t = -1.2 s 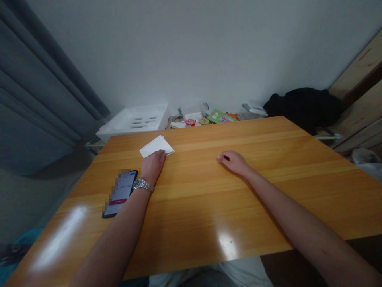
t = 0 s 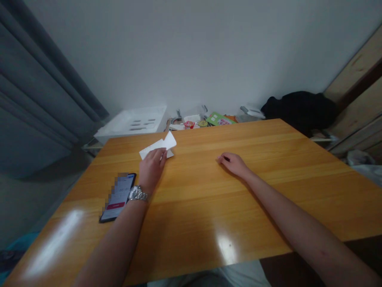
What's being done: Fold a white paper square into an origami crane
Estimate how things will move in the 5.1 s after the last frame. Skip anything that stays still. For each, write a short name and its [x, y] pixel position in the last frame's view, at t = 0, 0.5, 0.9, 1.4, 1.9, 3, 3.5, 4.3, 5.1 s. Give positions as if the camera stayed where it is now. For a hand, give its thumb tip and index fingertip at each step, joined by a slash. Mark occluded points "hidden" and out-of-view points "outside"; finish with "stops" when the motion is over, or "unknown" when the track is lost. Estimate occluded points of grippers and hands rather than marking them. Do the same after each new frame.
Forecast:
white paper sheet with perforated edge: [160, 146] [200, 165] [199, 167] [199, 173] [201, 173] [201, 173] [202, 171] stops
left hand: [167, 153]/[167, 152] [203, 181]/[205, 178] [202, 177]/[205, 173] [197, 174]/[196, 162] [196, 174]/[194, 162] [202, 189]/[198, 167] [199, 178]/[196, 170] [197, 175]/[194, 167] [195, 172]/[195, 167]
right hand: [219, 157]/[221, 164] [218, 157]/[217, 159] [206, 173]/[201, 160] [205, 174]/[202, 163] [207, 170]/[206, 158] [211, 186]/[205, 170] [213, 170]/[212, 169] [210, 171]/[207, 163] [211, 171]/[211, 166]

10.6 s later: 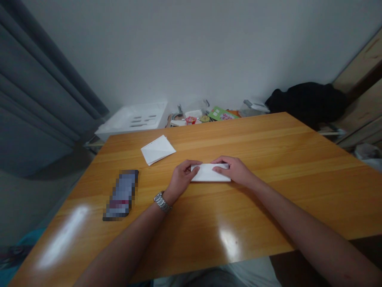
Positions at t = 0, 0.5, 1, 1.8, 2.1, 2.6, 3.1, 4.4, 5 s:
white paper sheet with perforated edge: [210, 173] [211, 173] [210, 175] [212, 183] [212, 176] [210, 168] [209, 168] [210, 170] [210, 172]
left hand: [198, 167]/[201, 165] [198, 167]/[201, 165] [200, 168]/[202, 166] [204, 174]/[207, 173] [200, 166]/[199, 157] [206, 167]/[207, 164] [204, 166]/[206, 168] [195, 161]/[201, 163] [197, 161]/[200, 165]
right hand: [215, 169]/[212, 165] [214, 169]/[211, 165] [215, 171]/[214, 171] [213, 177]/[214, 181] [213, 170]/[213, 175] [214, 163]/[214, 169] [214, 164]/[214, 169] [213, 166]/[215, 172] [212, 168]/[215, 174]

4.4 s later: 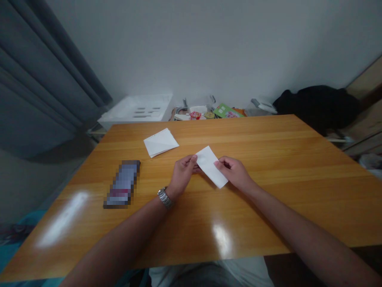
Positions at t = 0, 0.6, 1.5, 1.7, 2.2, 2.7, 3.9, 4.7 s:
white paper sheet with perforated edge: [212, 167] [211, 169] [211, 164] [213, 164] [212, 163] [211, 162] [215, 157] [215, 159]
left hand: [198, 156]/[203, 159] [200, 156]/[202, 161] [206, 164]/[206, 167] [207, 164]/[205, 168] [208, 164]/[208, 169] [207, 164]/[207, 168] [213, 169]/[210, 176] [209, 165]/[208, 173]
right hand: [215, 163]/[216, 169] [214, 165]/[216, 171] [216, 162]/[217, 168] [217, 162]/[217, 168] [217, 160]/[217, 167] [216, 160]/[215, 166] [221, 155]/[219, 161] [221, 156]/[220, 161]

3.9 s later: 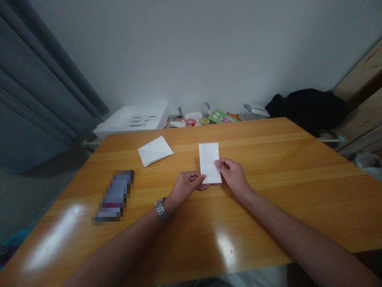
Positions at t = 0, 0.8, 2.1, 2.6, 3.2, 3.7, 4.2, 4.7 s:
white paper sheet with perforated edge: [210, 163] [210, 166] [204, 165] [204, 165] [204, 165] [205, 166] [205, 166] [205, 172]
left hand: [208, 176]/[206, 183] [204, 172]/[204, 181] [197, 187]/[198, 172] [205, 188]/[205, 174] [203, 189]/[206, 173] [204, 189]/[205, 174] [204, 189]/[205, 174] [202, 187]/[200, 171]
right hand: [216, 161]/[215, 168] [215, 162]/[215, 168] [204, 186]/[203, 164] [204, 188]/[203, 165] [208, 189]/[203, 169] [210, 190]/[205, 171] [222, 184]/[219, 169] [215, 193]/[206, 180]

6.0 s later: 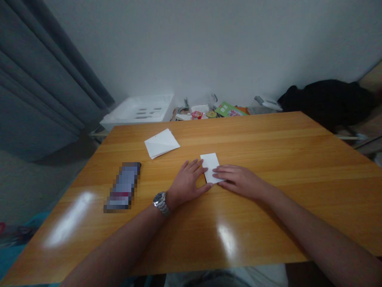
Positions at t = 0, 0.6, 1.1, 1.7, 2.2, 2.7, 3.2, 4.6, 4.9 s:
white paper sheet with perforated edge: [211, 168] [211, 166] [212, 170] [211, 172] [215, 175] [216, 175] [215, 174] [214, 182] [213, 185]
left hand: [212, 186]/[208, 170] [206, 176]/[207, 176] [207, 176]/[205, 178] [206, 174]/[205, 163] [206, 172]/[208, 167] [208, 171]/[206, 165] [207, 169]/[205, 166] [208, 170]/[205, 172] [210, 173]/[208, 174]
right hand: [221, 183]/[213, 178] [219, 179]/[214, 173] [218, 171]/[217, 170] [216, 171]/[214, 160] [217, 171]/[218, 169] [219, 169]/[218, 169] [218, 170]/[217, 168] [217, 174]/[216, 177] [216, 177]/[215, 180]

